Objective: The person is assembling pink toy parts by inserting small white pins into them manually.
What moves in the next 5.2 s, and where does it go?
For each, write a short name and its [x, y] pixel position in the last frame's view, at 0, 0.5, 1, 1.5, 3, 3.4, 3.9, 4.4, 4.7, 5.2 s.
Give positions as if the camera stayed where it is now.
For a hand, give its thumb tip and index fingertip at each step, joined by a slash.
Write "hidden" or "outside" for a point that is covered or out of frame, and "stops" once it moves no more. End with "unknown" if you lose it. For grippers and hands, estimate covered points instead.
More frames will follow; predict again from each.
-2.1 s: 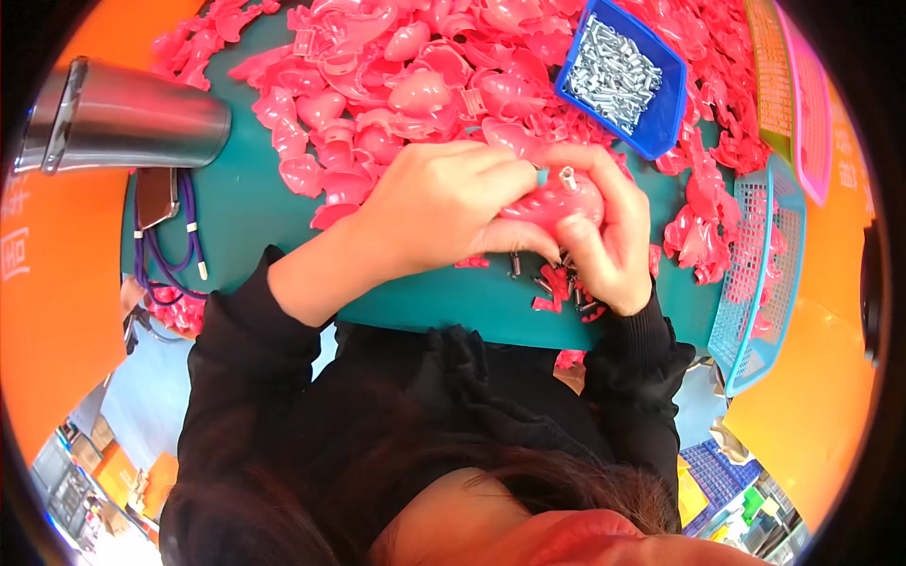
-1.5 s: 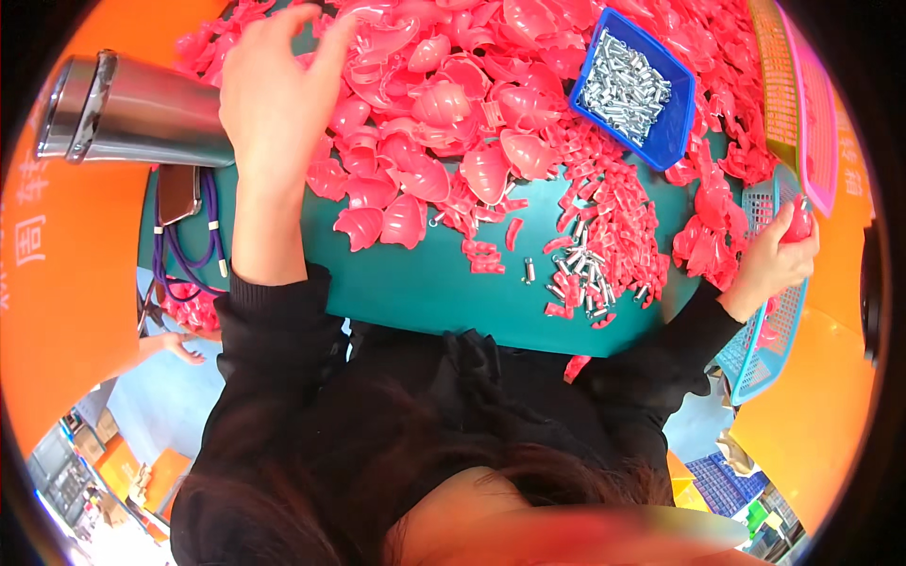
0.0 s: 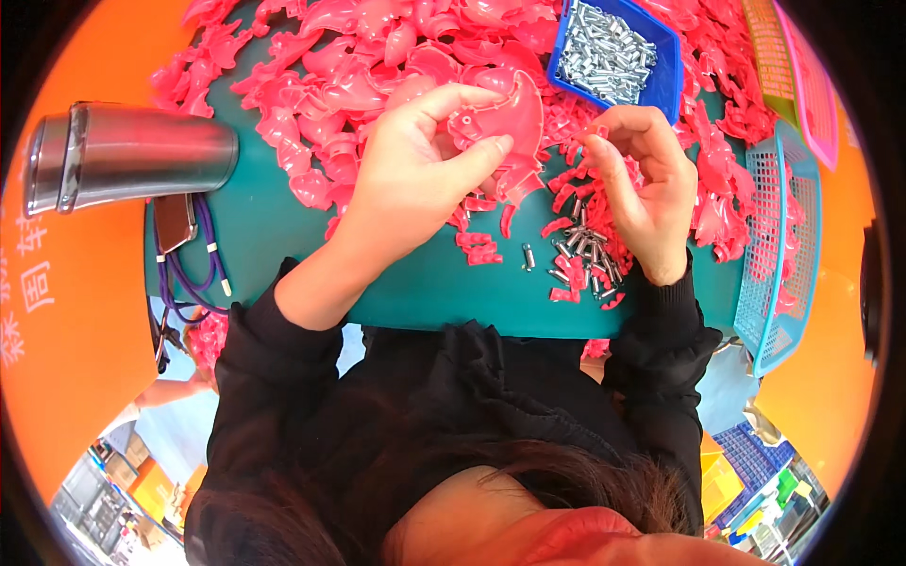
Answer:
pink toy shell half with square base: [505, 130] [536, 171] [530, 191] [526, 195] [526, 187] [529, 195] [537, 205] [471, 75] [484, 79] [485, 81]
small pink plastic clip: [596, 133] [586, 132] [542, 152] [528, 155] hidden hidden hidden hidden hidden hidden
left hand: [502, 150]/[498, 106] [523, 153]/[544, 140] [524, 164]/[550, 161] [518, 167]/[536, 174] [511, 173]/[529, 154] [519, 182]/[533, 167] [532, 192]/[540, 169] [420, 60]/[457, 45] [459, 73]/[475, 36] [467, 68]/[484, 42]
right hand: [593, 142]/[600, 129] [601, 141]/[606, 120] [557, 163]/[563, 153] [562, 167]/[552, 152] [575, 167]/[564, 168] [561, 170]/[558, 168] [567, 168]/[567, 156] [500, 278]/[488, 250] [513, 244]/[511, 231] [540, 237]/[549, 220]

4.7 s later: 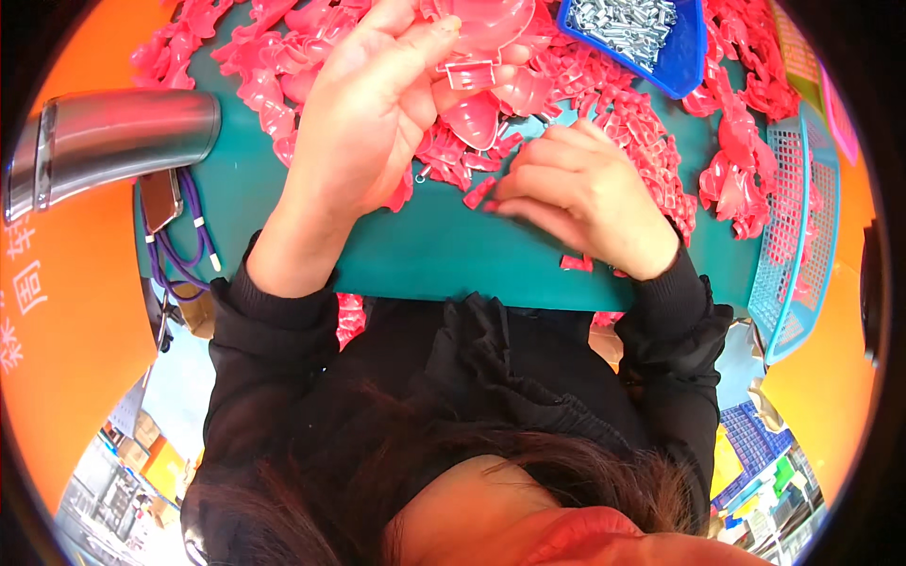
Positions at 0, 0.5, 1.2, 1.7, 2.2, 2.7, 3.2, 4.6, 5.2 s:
pink toy shell half with square base: [484, 23] [485, 25] [556, 128] [543, 102] outside [482, 31] [550, 97] [534, 111] [540, 69]
small silver spring pin: hidden hidden [542, 74] [533, 37] [506, 4] outside [590, 41] [570, 52] [512, 22]
ribbed pink oval cover: [524, 93] [524, 93] [524, 93] [524, 93] [524, 93] [592, 66] [588, 108] [571, 107] hidden
left hand: [453, 14]/outside [462, 8]/outside [543, 116]/[560, 94] [499, 79]/[538, 56] outside [473, 53]/outside [552, 149]/[565, 30] [539, 146]/[551, 51] [492, 61]/[525, 57]
right hand: [519, 206]/[517, 191] [549, 199]/[560, 181] [606, 103]/[604, 96] [649, 104]/[646, 98] [558, 118]/[555, 91] [596, 106]/[612, 100] [604, 144]/[589, 129] [594, 142]/[583, 139] [711, 114]/[722, 101]

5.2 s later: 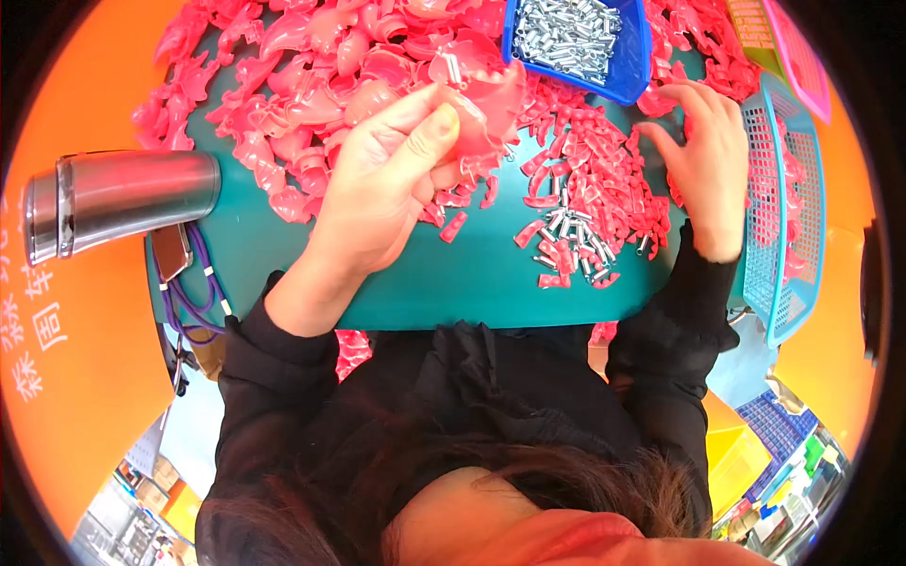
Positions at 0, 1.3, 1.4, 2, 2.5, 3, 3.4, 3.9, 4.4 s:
pink toy shell half with square base: [484, 108] [416, 82] [454, 118] [456, 124] [428, 103] [452, 124] [454, 123] [495, 128] [488, 131]
small silver spring pin: [453, 68] [367, 42] [420, 58] [429, 63] [390, 46] [418, 59] [418, 60] [469, 78] [477, 75]
pink toy shell half with jagged edge: hidden [543, 104] [535, 104] [530, 103] [500, 82] hidden hidden hidden hidden
pink toy shell half with jagged edge: hidden hidden hidden hidden hidden [544, 93] [532, 99] [531, 104] [520, 114]
left hand: [439, 109]/[471, 98] [366, 89]/[405, 64] [395, 102]/[442, 79] [426, 112]/[450, 83] [408, 108]/[401, 53] [420, 110]/[435, 74] [420, 110]/[445, 83] [466, 138]/[460, 86] [465, 142]/[462, 89]
right hand: [671, 111]/[678, 95] [553, 125]/[534, 80] [572, 111]/[550, 54] [558, 118]/[543, 57] [547, 121]/[523, 71] [584, 105]/[566, 57] [563, 117]/[555, 57] [541, 124]/[530, 68] [534, 137]/[522, 80]

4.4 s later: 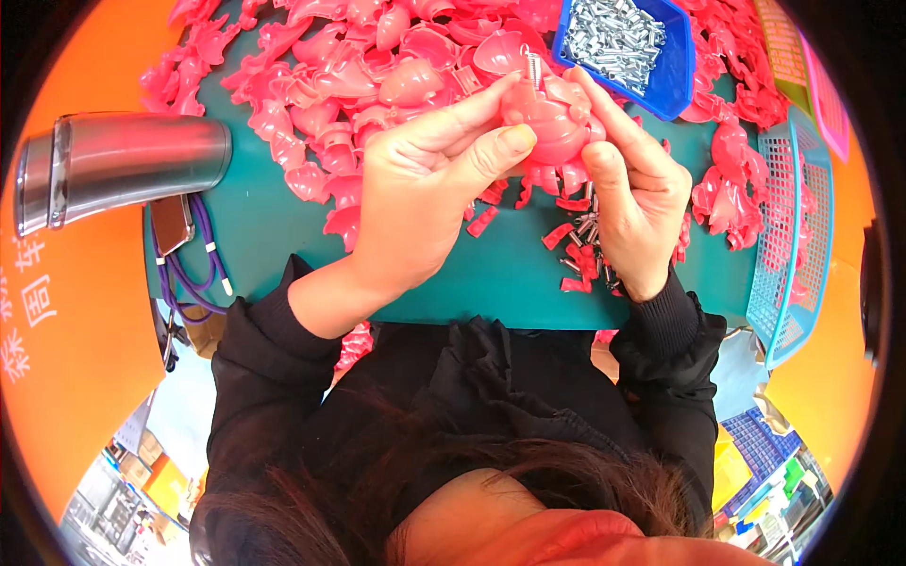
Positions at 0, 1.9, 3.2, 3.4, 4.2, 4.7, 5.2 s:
pink toy shell half with square base: [538, 127] [587, 232] hidden hidden hidden hidden hidden
small silver spring pin: [534, 69] [607, 214] hidden hidden hidden hidden hidden
pink toy shell half with jagged edge: [572, 116] [625, 237] hidden hidden hidden hidden hidden
pink toy shell half with square base: hidden hidden [505, 126] [534, 160] [526, 174] stops
small pink plastic clip: hidden hidden [592, 133] [584, 121] [540, 137] stops
left hand: [515, 136]/[514, 80] [561, 248]/[529, 202] [499, 121]/[520, 90] [529, 145]/[553, 130] [524, 150]/[548, 160] [530, 154]/[549, 170] [526, 153]/[544, 163]
right hand: [583, 141]/[577, 82] [570, 236]/[598, 172] [609, 141]/[599, 118] [603, 132]/[594, 86] [560, 150]/[559, 140] [576, 160]/[568, 147] [570, 159]/[565, 145]

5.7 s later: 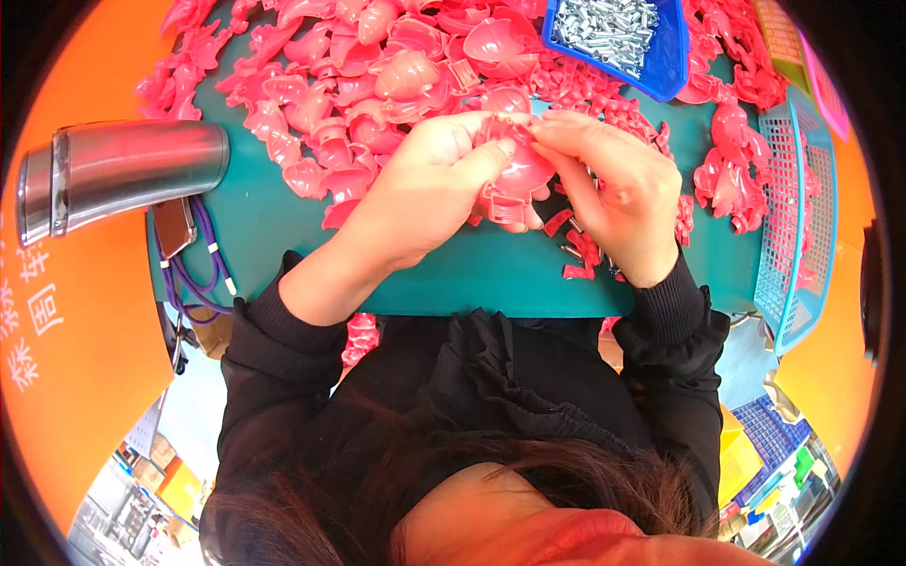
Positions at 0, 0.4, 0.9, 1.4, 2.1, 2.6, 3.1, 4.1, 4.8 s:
pink toy shell half with square base: [515, 168] [509, 165] [401, 54] [349, 62] [457, 123] [475, 71] [521, 161] [531, 159] [540, 175]
small silver spring pin: hidden hidden hidden hidden hidden hidden [532, 123] [534, 128] [551, 144]
left hand: [521, 141]/[542, 146] [508, 137]/[534, 126] [371, 44]/[409, 15] [304, 49]/[346, 9] [435, 101]/[465, 76] [446, 56]/[477, 33] [506, 133]/[536, 128] [518, 135]/[524, 129] [539, 167]/[539, 143]
right hand: [561, 149]/[549, 132] [550, 155]/[538, 133] [557, 120]/[539, 87] [441, 212]/[426, 165] [596, 159]/[593, 140] [564, 116]/[565, 108] [570, 134]/[562, 123] [557, 136]/[552, 123] [571, 140]/[564, 125]

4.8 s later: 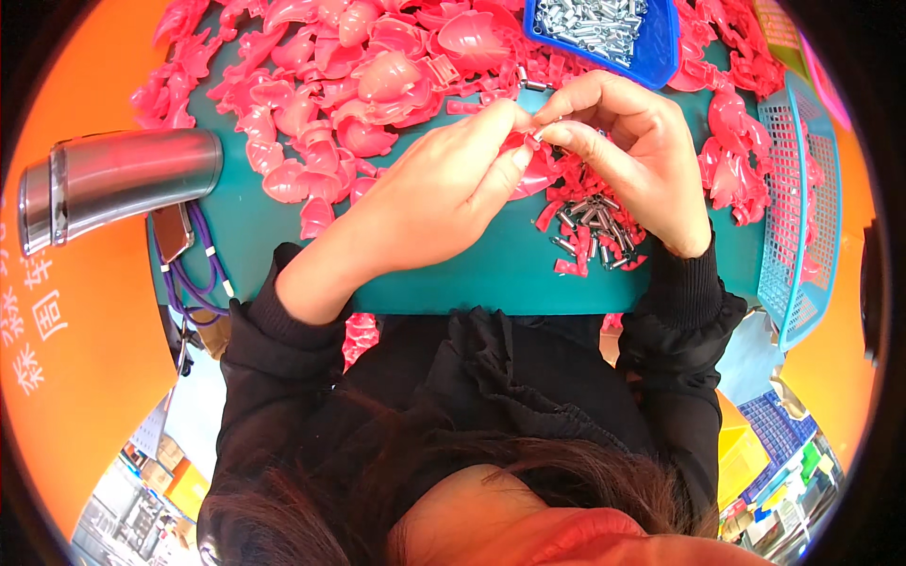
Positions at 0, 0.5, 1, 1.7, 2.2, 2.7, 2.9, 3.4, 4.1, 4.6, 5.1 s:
pink toy shell half with square base: [527, 170] [527, 174] [431, 28] [530, 109] [536, 106] [529, 108] [524, 109] [527, 110] [492, 53] [502, 73] [488, 56]
small silver spring pin: [537, 137] [537, 139] [541, 106] [546, 56] [536, 42] [541, 52] [543, 56] [544, 59] [442, 9] [462, 30] [442, 18]
ribbed pink oval cover: [479, 147] [479, 147] [479, 147] [559, 119] [592, 78] [556, 117] [554, 120] [553, 121] [601, 96] [601, 96] [571, 97]
left hand: [524, 161]/[525, 137] [524, 158]/[532, 136] [364, 26]/outside [527, 141]/[530, 59] [526, 146]/[529, 42] [532, 154]/[529, 44] [538, 159]/[528, 46] [535, 157]/[532, 48] [435, 44]/[479, 57] [463, 65]/[487, 75] [448, 58]/[471, 67]
right hand: [558, 131]/[549, 116] [555, 134]/[547, 122] [527, 145]/[510, 82] [574, 103]/[567, 63] [612, 99]/[587, 74] [584, 120]/[555, 109] [583, 122]/[552, 110] [586, 119]/[554, 109] [680, 119]/[675, 107] [626, 125]/[634, 114] [630, 117]/[624, 98]

